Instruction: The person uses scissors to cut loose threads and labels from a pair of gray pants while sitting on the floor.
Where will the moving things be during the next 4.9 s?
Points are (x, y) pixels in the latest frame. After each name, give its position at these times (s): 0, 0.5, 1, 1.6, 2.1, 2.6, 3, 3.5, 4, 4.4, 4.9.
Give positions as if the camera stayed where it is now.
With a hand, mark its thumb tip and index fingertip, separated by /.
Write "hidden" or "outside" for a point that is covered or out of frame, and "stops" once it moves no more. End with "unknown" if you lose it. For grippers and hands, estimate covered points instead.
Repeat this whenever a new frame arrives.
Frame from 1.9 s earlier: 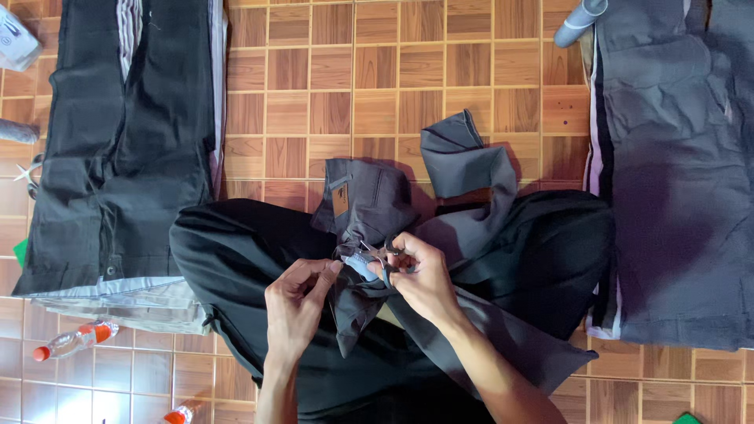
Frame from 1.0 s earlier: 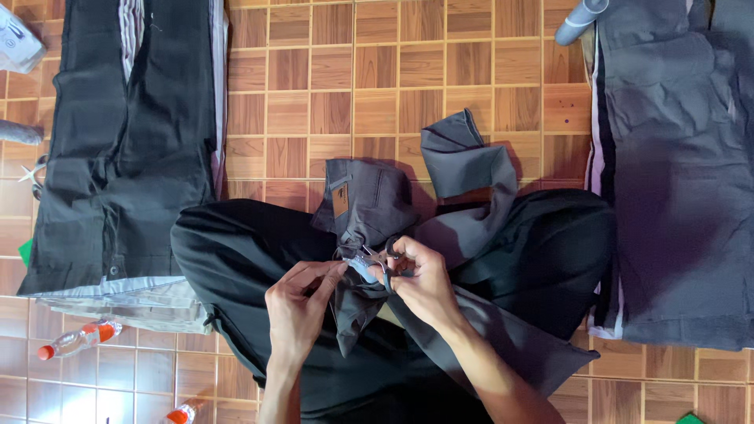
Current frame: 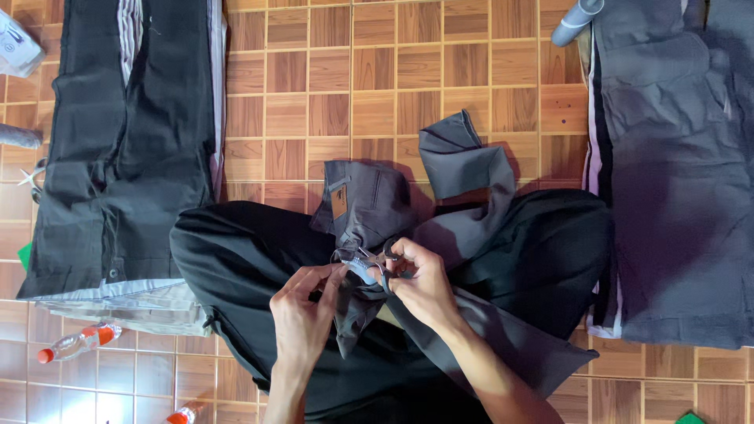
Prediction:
black-handled scissors: (383, 263) (382, 263) (373, 299) (371, 301) (376, 302) (386, 289) (381, 298) (388, 292) (400, 297) (404, 293) (431, 242)
left hand: (342, 271)/(344, 267) (342, 269)/(341, 263) (335, 268)/(335, 263) (335, 271)/(336, 269) (329, 269)/(334, 268) (340, 287)/(343, 287) (347, 296)/(350, 294) (351, 302)/(353, 292) (347, 309)/(343, 305) (280, 349)/(281, 342) outside/(237, 414)
right hand: (369, 274)/(390, 267) (369, 274)/(389, 267) (364, 334)/(408, 329) (351, 314)/(391, 342) (356, 314)/(396, 335) (370, 285)/(377, 283) (373, 300)/(387, 304) (367, 301)/(384, 303) (369, 312)/(384, 318) (374, 309)/(394, 315) (399, 253)/(416, 262)

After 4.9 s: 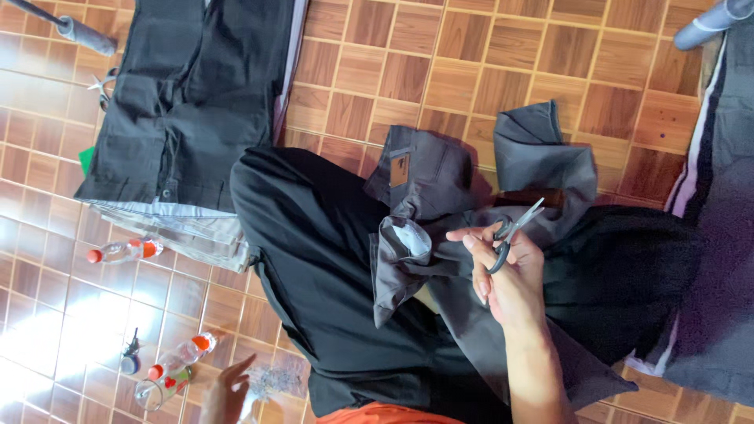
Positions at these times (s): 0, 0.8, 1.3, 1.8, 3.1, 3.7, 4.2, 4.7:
black-handled scissors: (508, 233) (433, 228) (469, 232) (473, 232) (463, 235) (445, 229) (450, 230) (451, 226)
gray pants with brown label: (445, 241) (443, 225) (448, 222) (458, 220) stops
left hand: (244, 382)/(256, 351) (247, 372)/(254, 341) (399, 257)/(395, 239) (443, 240)/(447, 230) (421, 214)/(418, 219) (414, 240)/(416, 230) (412, 236)/(410, 238) (409, 249)/(410, 248)
right hand: (469, 237)/(485, 250) (418, 238)/(440, 228) (431, 239)/(456, 234) (431, 237)/(453, 233) (476, 256)/(503, 261) (422, 241)/(452, 225) stops

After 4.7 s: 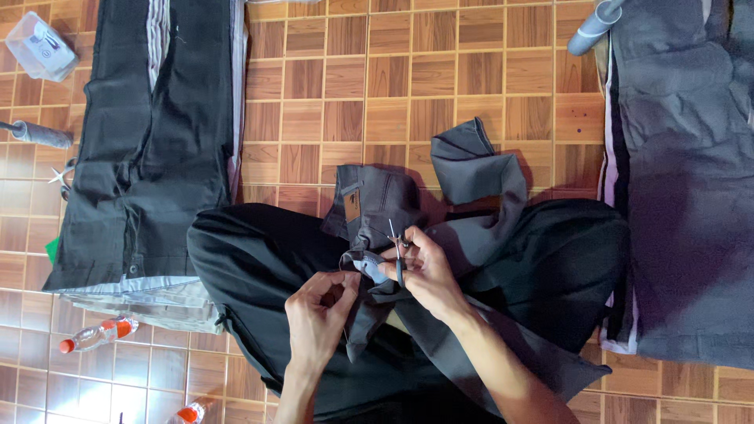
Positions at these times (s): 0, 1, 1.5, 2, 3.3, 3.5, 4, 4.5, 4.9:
black-handled scissors: (398, 250) (400, 250) (386, 270) (375, 294) (400, 256) (397, 272) (376, 294) (408, 269) (404, 281)
gray pants with brown label: (403, 244) (404, 244) (401, 247) (402, 253) (395, 255) (390, 255) (390, 254) (405, 250) (404, 248)
left hand: (355, 280)/(356, 279) (350, 273)/(354, 276) (341, 277)/(345, 274) (340, 278)/(342, 277) (261, 408)/(264, 419) (259, 415)/(250, 412) (223, 377)/(213, 369) (381, 315)/(358, 297) (360, 304)/(363, 295)
right hand: (379, 270)/(397, 248) (381, 268)/(400, 252) (377, 301)/(411, 293) (360, 315)/(403, 343) (387, 273)/(419, 276) (373, 291)/(385, 277) (387, 293)/(369, 282) (389, 282)/(397, 274) (389, 306)/(400, 281)

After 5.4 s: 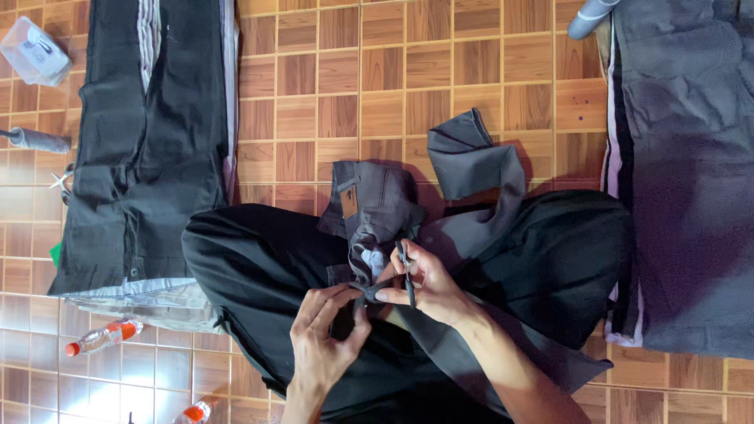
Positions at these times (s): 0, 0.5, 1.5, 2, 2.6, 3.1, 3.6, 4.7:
black-handled scissors: (406, 270) (409, 261) (412, 261) stops
left hand: (361, 303)/(361, 293) (363, 298)/(364, 296) outside/(260, 420) (294, 373)/(272, 357) (233, 393)/(238, 394) (287, 374)/(272, 363) (287, 365)/(283, 364) outside/(265, 415)
right hand: (376, 295)/(405, 273) (379, 285)/(404, 272) (387, 276)/(407, 266) stops

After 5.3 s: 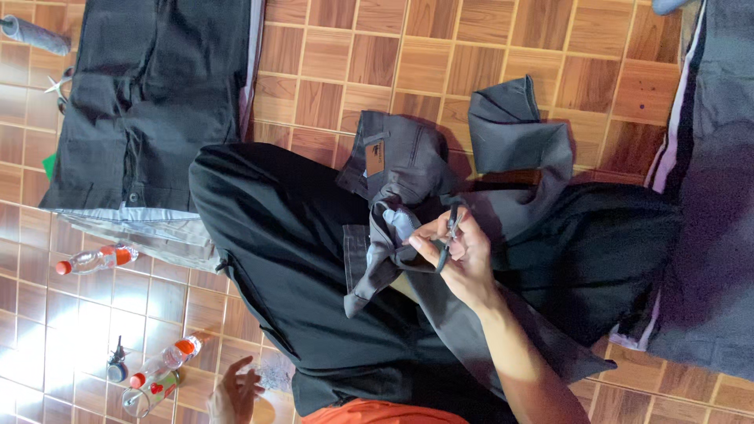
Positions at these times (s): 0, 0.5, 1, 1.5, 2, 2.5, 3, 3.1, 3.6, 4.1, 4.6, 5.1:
black-handled scissors: (450, 236) (447, 232) (466, 211) (472, 209) (471, 212) (469, 214) (449, 239) (446, 244) (445, 246) (448, 244) (445, 243) (444, 248)
left hand: (252, 367)/(253, 359) (286, 287)/(282, 278) (407, 252)/(416, 223) (400, 229)/(408, 235) (434, 243)/(432, 223) (426, 230)/(426, 227) (402, 223)/(401, 221) (405, 223)/(403, 221) (410, 225)/(410, 223) (408, 222)/(406, 222) stops
right hand: (415, 241)/(439, 237) (413, 244)/(439, 235) (424, 229)/(448, 222) (431, 226)/(452, 218) (423, 230)/(449, 222) (424, 230)/(449, 223) (462, 267)/(487, 259) (460, 274)/(493, 268) (459, 269)/(494, 270) (462, 267)/(495, 270) (459, 270)/(491, 268) (460, 277)/(492, 275)

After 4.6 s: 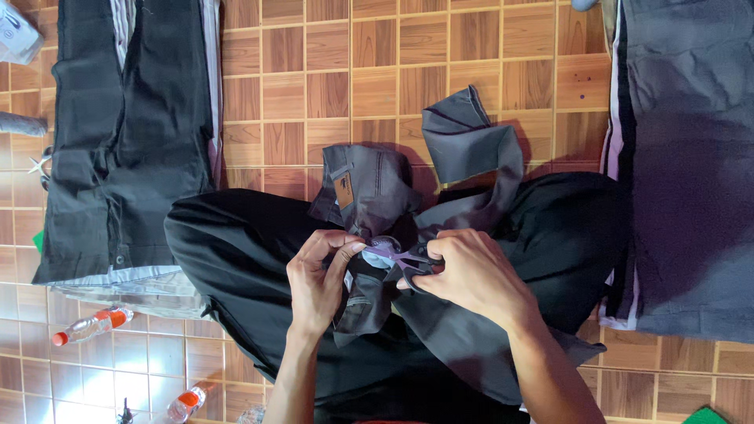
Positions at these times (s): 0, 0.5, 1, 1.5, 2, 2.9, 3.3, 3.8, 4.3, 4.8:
black-handled scissors: (401, 257) (400, 262) (398, 260) (403, 253) (416, 222) (430, 213) (417, 224) (442, 234) (384, 315) (402, 302)
left hand: (360, 242)/(359, 243) (358, 241)/(357, 242) (364, 239)/(365, 240) (348, 237)/(348, 239) (225, 325)/(223, 325) (219, 404)/(204, 400) (213, 342)/(202, 331) (382, 259)/(383, 237) (355, 256)/(345, 269) (338, 278)/(352, 268)
right hand: (417, 280)/(447, 273) (418, 287)/(449, 280) (412, 283)/(450, 281) (419, 278)/(451, 275) (407, 243)/(431, 233) (423, 233)/(437, 227) (393, 247)/(422, 230) (413, 249)/(431, 232) (387, 285)/(395, 279) (383, 298)/(394, 282)

